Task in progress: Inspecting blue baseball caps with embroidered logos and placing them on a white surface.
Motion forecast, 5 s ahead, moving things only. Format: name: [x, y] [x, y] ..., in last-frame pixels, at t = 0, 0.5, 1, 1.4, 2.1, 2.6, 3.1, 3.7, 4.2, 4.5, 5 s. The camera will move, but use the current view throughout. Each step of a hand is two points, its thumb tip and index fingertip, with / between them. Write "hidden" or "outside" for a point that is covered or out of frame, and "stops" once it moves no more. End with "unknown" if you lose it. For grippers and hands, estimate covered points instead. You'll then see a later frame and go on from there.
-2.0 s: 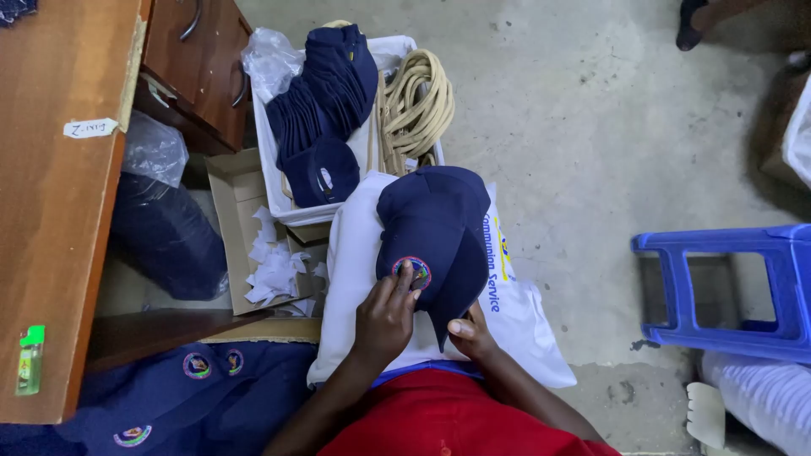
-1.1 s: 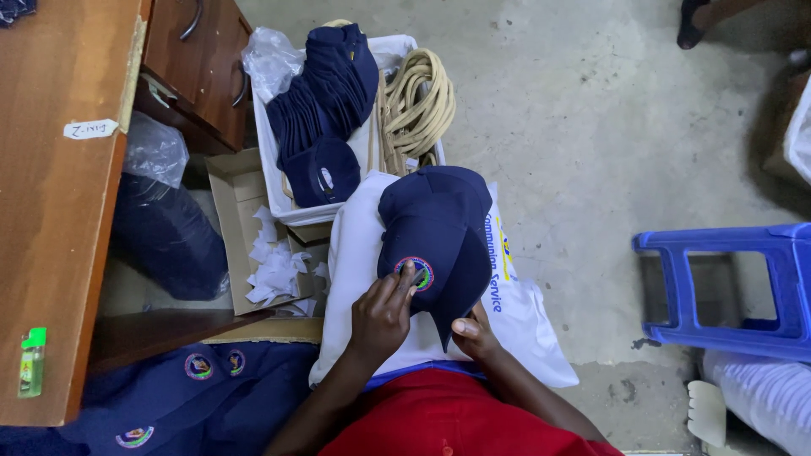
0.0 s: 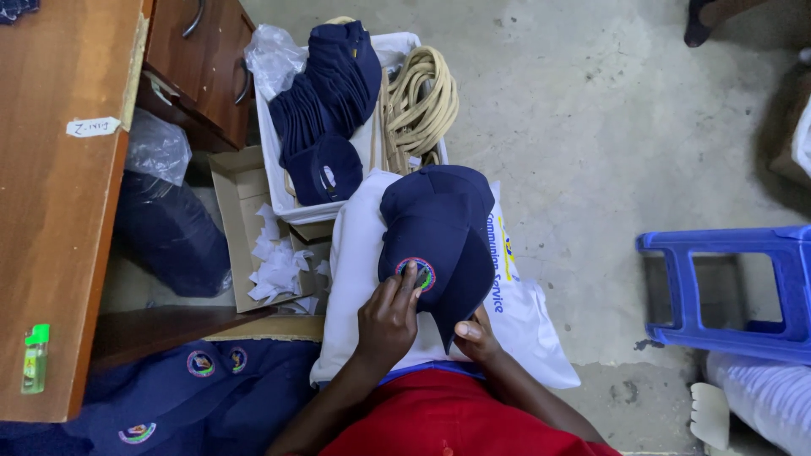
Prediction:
small purple thread snips: [414, 281] [415, 281] [418, 278] [415, 279] [416, 279] [416, 278] [417, 278] [417, 279] [386, 284] [420, 313] [401, 279]
left hand: [417, 290]/[415, 264] [416, 289]/[414, 262] [418, 287]/[418, 260] [415, 287]/[416, 261] [415, 288]/[414, 260] [413, 285]/[419, 262] [415, 286]/[418, 261] [413, 285]/[417, 261] [396, 276]/[393, 246] [440, 311]/[452, 286] [406, 286]/[394, 250]
right hand: [451, 326]/[450, 267] [446, 329]/[449, 272] [454, 323]/[451, 265] [452, 322]/[451, 261] [448, 322]/[449, 266] [448, 322]/[447, 266] [449, 321]/[449, 265] [447, 322]/[448, 265] [470, 308]/[460, 261] [480, 302]/[462, 266] [478, 304]/[461, 271]

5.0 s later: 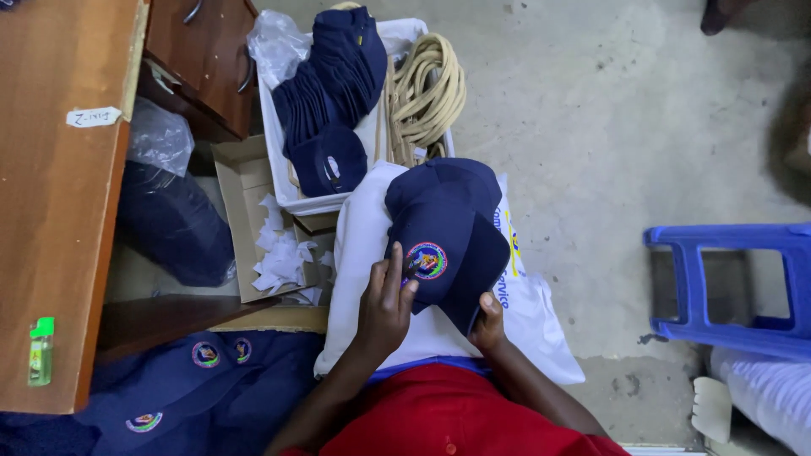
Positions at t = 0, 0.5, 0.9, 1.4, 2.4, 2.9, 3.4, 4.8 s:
navy cap with round logo: [446, 256] [453, 255] [455, 257] [463, 257] [463, 258] [464, 258] [464, 259] [377, 245]
small purple thread snips: [407, 275] [409, 289] [424, 286] [434, 282] [425, 289] [422, 291] [423, 288] [385, 320]
left hand: [411, 282]/[399, 245] [420, 291]/[413, 262] [428, 294]/[422, 267] [430, 293]/[428, 265] [429, 286]/[429, 262] [426, 285]/[426, 261] [425, 283]/[427, 260] [381, 307]/[373, 280]
right hand: [483, 300]/[467, 266] [507, 290]/[487, 253] [508, 293]/[484, 252] [506, 303]/[486, 260] [507, 310]/[494, 260] [511, 307]/[498, 258] [493, 308]/[485, 262] [445, 296]/[424, 265]

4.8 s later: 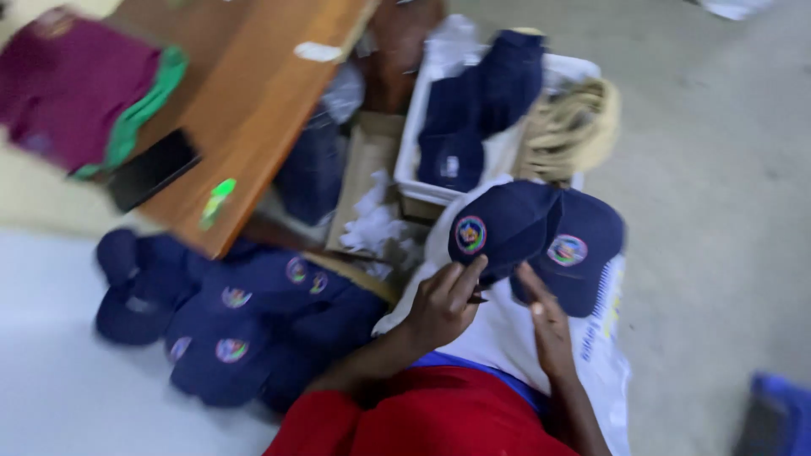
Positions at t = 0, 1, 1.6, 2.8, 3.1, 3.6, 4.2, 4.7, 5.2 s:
navy cap with round logo: [573, 251] [567, 241] [569, 271] [533, 283] [520, 285] [526, 279] [532, 254] [544, 256] [550, 262]
small purple thread snips: [475, 298] [501, 268] [510, 278] [497, 279] [507, 288] [464, 265] hidden hidden [518, 280]
left hand: [474, 287]/[483, 258] [514, 268]/[520, 265] [528, 283]/[536, 280] [521, 290]/[514, 293] [531, 304]/[520, 295] [485, 262]/[485, 249] [469, 271]/[449, 280] [469, 280]/[463, 271] [524, 290]/[526, 255]
right hand: [534, 306]/[522, 273] [561, 293]/[556, 274] [559, 313]/[550, 310] [606, 293]/[597, 292] [600, 289]/[592, 288] [610, 291]/[605, 289] [596, 292]/[647, 275] [619, 342]/[591, 295] [549, 335]/[549, 284]

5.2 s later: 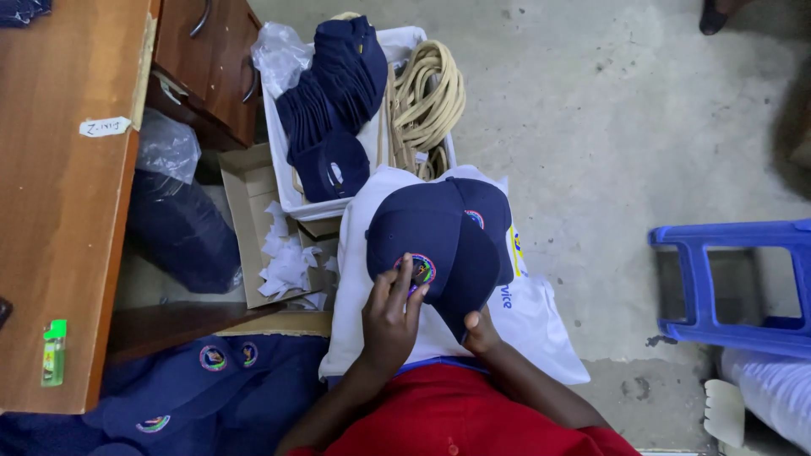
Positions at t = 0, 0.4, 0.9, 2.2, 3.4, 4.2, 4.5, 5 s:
navy cap with round logo: [431, 253] [438, 255] [441, 255] [437, 254] [435, 261] [441, 259] [440, 255] [374, 269]
small purple thread snips: [413, 281] [420, 283] [423, 283] [414, 281] [389, 291] [413, 286] [378, 305] [276, 296]
left hand: [424, 287]/[409, 256] [427, 290]/[419, 266] [429, 292]/[423, 267] [416, 282]/[412, 265] [402, 284]/[392, 264] [416, 290]/[411, 273] [412, 307]/[412, 283] [286, 275]/[298, 261]
right hand: [460, 320]/[443, 270] [458, 325]/[444, 275] [457, 326]/[445, 276] [453, 326]/[445, 279] [502, 292]/[475, 259] [500, 297]/[476, 269] [488, 297]/[464, 268] [421, 293]/[419, 277]

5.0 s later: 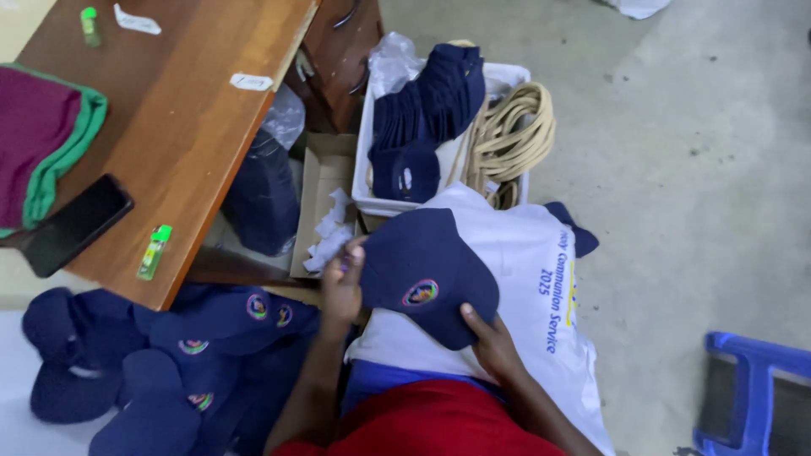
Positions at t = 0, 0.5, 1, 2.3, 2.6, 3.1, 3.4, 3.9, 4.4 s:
navy cap with round logo: [424, 274] [225, 368] stops
nested navy caps with round logo: [404, 172] [404, 172] [404, 172] [470, 236] [491, 260] [490, 291] [499, 296] stops
small purple thread snips: [343, 265] [255, 342] hidden [426, 199] [427, 224] [449, 237] [451, 235] [458, 258] [456, 290]
left hand: [360, 249]/[370, 241] [253, 348]/[259, 353] [365, 248]/[365, 248] [440, 192]/[434, 195] [439, 207]/[448, 201] [458, 239]/[468, 241] [465, 234]/[481, 237] [472, 254]/[487, 244] [468, 292]/[460, 252]
right hand: [467, 308]/[467, 294] [444, 317]/[433, 309] [455, 279]/[448, 276] [509, 213]/[467, 224] [547, 268]/[543, 264] [504, 344]/[501, 389] [502, 361]/[532, 391] [542, 325]/[500, 304] [524, 340]/[516, 298]

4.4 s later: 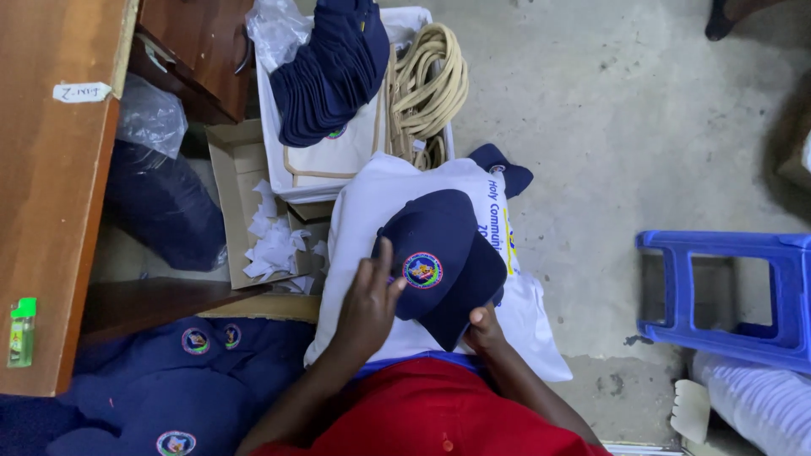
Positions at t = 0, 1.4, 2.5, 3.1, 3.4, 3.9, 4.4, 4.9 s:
small purple thread snips: [390, 281] [397, 286] [394, 280] [393, 279] [408, 285] stops
left hand: [403, 279]/[387, 240] [402, 294]/[406, 268] [391, 284]/[400, 264] [392, 287]/[393, 262] [411, 299]/[412, 271] [410, 298]/[410, 272] stops
right hand: [472, 308]/[457, 267] [471, 306]/[446, 264] [465, 313]/[450, 270] [464, 314]/[453, 268] [459, 315]/[450, 266] [456, 318]/[450, 267] [449, 319]/[446, 266] [448, 323]/[447, 265]

